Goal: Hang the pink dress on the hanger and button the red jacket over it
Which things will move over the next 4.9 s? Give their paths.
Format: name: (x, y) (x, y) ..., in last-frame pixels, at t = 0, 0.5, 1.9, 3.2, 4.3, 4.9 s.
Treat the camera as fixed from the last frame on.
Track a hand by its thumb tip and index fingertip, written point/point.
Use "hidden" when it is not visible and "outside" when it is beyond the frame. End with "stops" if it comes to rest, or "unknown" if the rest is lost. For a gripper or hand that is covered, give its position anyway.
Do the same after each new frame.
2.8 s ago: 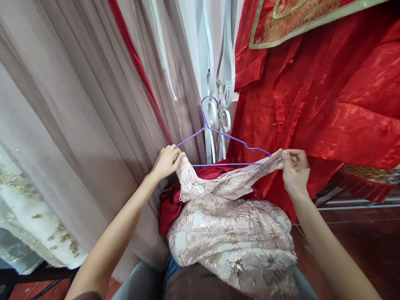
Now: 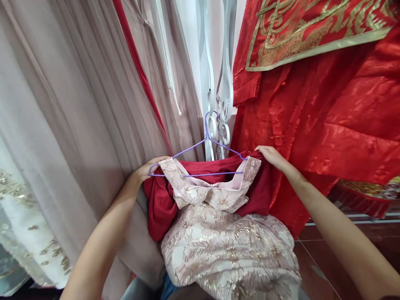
red velvet jacket: (208, 172) (212, 168) (209, 181) (211, 184) stops
left hand: (169, 159)/(172, 159) (173, 162)/(174, 155) (202, 184)/(199, 180) (206, 187)/(204, 183) (211, 187)/(214, 186) (210, 186)/(213, 185)
right hand: (257, 149)/(255, 156) (249, 152)/(260, 160) (213, 178)/(216, 174) (213, 183)/(210, 181) (216, 181)/(210, 178) (216, 181)/(211, 177)

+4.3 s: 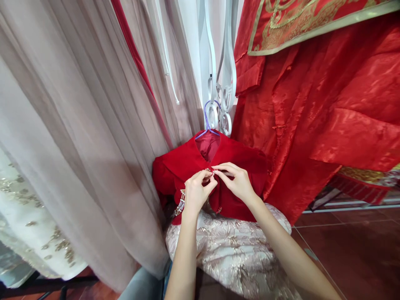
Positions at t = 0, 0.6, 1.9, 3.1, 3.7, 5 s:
left hand: (212, 178)/(215, 178) (212, 177)/(215, 177) (201, 183)/(206, 182) (190, 192)/(183, 192) (186, 193)/(187, 192) (192, 196)/(192, 192)
right hand: (218, 172)/(212, 169) (218, 172)/(213, 168) (221, 198)/(224, 201) (205, 204)/(206, 200) (196, 196)/(189, 194) (195, 194)/(192, 190)

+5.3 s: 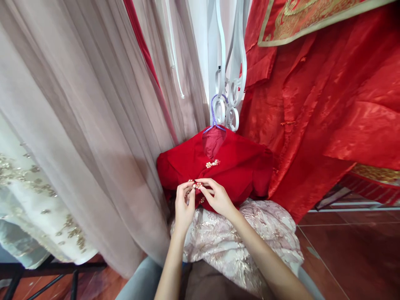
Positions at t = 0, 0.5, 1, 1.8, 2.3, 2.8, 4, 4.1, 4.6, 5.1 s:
left hand: (195, 191)/(193, 186) (201, 203)/(199, 199) (195, 203)/(196, 200) (200, 211)/(199, 208) (201, 209)/(200, 209) (198, 204)/(199, 206) (203, 207)/(196, 201) (189, 201)/(184, 198) (180, 201)/(180, 201) (205, 212)/(203, 211)
right hand: (202, 188)/(197, 184) (213, 206)/(213, 205) (207, 209)/(214, 200) (205, 219)/(206, 212) (204, 211)/(204, 207) (206, 208)/(204, 204) (211, 205)/(208, 206) (223, 196)/(221, 195) (242, 187)/(241, 187) (209, 209)/(210, 205)

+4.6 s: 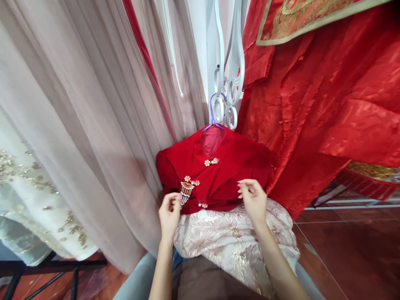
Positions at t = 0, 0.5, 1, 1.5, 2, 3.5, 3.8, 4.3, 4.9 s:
pink brocade dress: (227, 236) (227, 236) (227, 236) (227, 236) (227, 236) (227, 236) (227, 236) (231, 218) (232, 216)
red velvet jacket: (214, 170) (214, 170) (214, 170) (215, 171) (215, 172) (215, 154) (220, 149) (219, 152) (219, 158)
left hand: (179, 198)/(179, 198) (204, 210)/(202, 208) (202, 206)/(200, 206) (192, 182)/(196, 179) (187, 176)/(182, 172) (186, 164)/(178, 148) (172, 160)/(175, 144) unknown
right hand: (240, 185)/(238, 185) (208, 206)/(208, 203) (205, 207)/(207, 203) (212, 215)/(215, 210) (217, 217)/(219, 213) (218, 168)/(234, 156) (241, 152)/(254, 138) (252, 143)/(248, 151) (263, 147)/(261, 148)

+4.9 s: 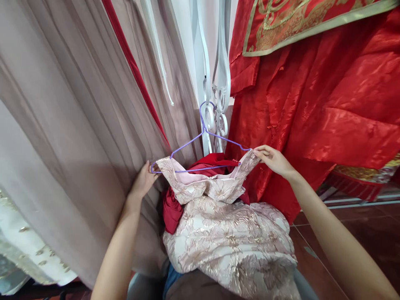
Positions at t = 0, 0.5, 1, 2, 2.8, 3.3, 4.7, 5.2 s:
pink brocade dress: (223, 228) (222, 229) (218, 234) (218, 231) (217, 232) (215, 232) (221, 228) (221, 228)
red velvet jacket: (209, 165) (209, 165) (209, 165) (209, 165) (209, 165) (209, 165) hidden (167, 206)
left hand: (150, 160)/(164, 163) (163, 158)/(166, 154) (156, 176)/(157, 174) (181, 163)/(182, 164) (150, 175)/(151, 172) (155, 165)/(156, 161) unknown
right hand: (254, 153)/(252, 153) (255, 153)/(254, 153) (261, 164)/(260, 160) (266, 154)/(264, 152) (244, 151)/(242, 149) (243, 151)/(242, 150) unknown

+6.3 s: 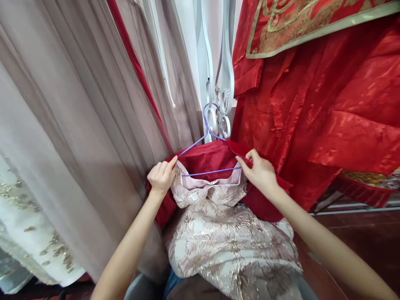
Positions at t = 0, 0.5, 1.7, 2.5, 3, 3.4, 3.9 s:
red velvet jacket: (211, 163) (210, 163) (210, 178) stops
left hand: (175, 162)/(176, 157) (167, 169)/(166, 160) (207, 175)/(203, 175) (209, 179)/(210, 177) (209, 181)/(211, 182) stops
right hand: (237, 158)/(245, 160) (233, 158)/(234, 161) (214, 178)/(214, 175) (215, 175)/(211, 174) (215, 177)/(211, 173) stops

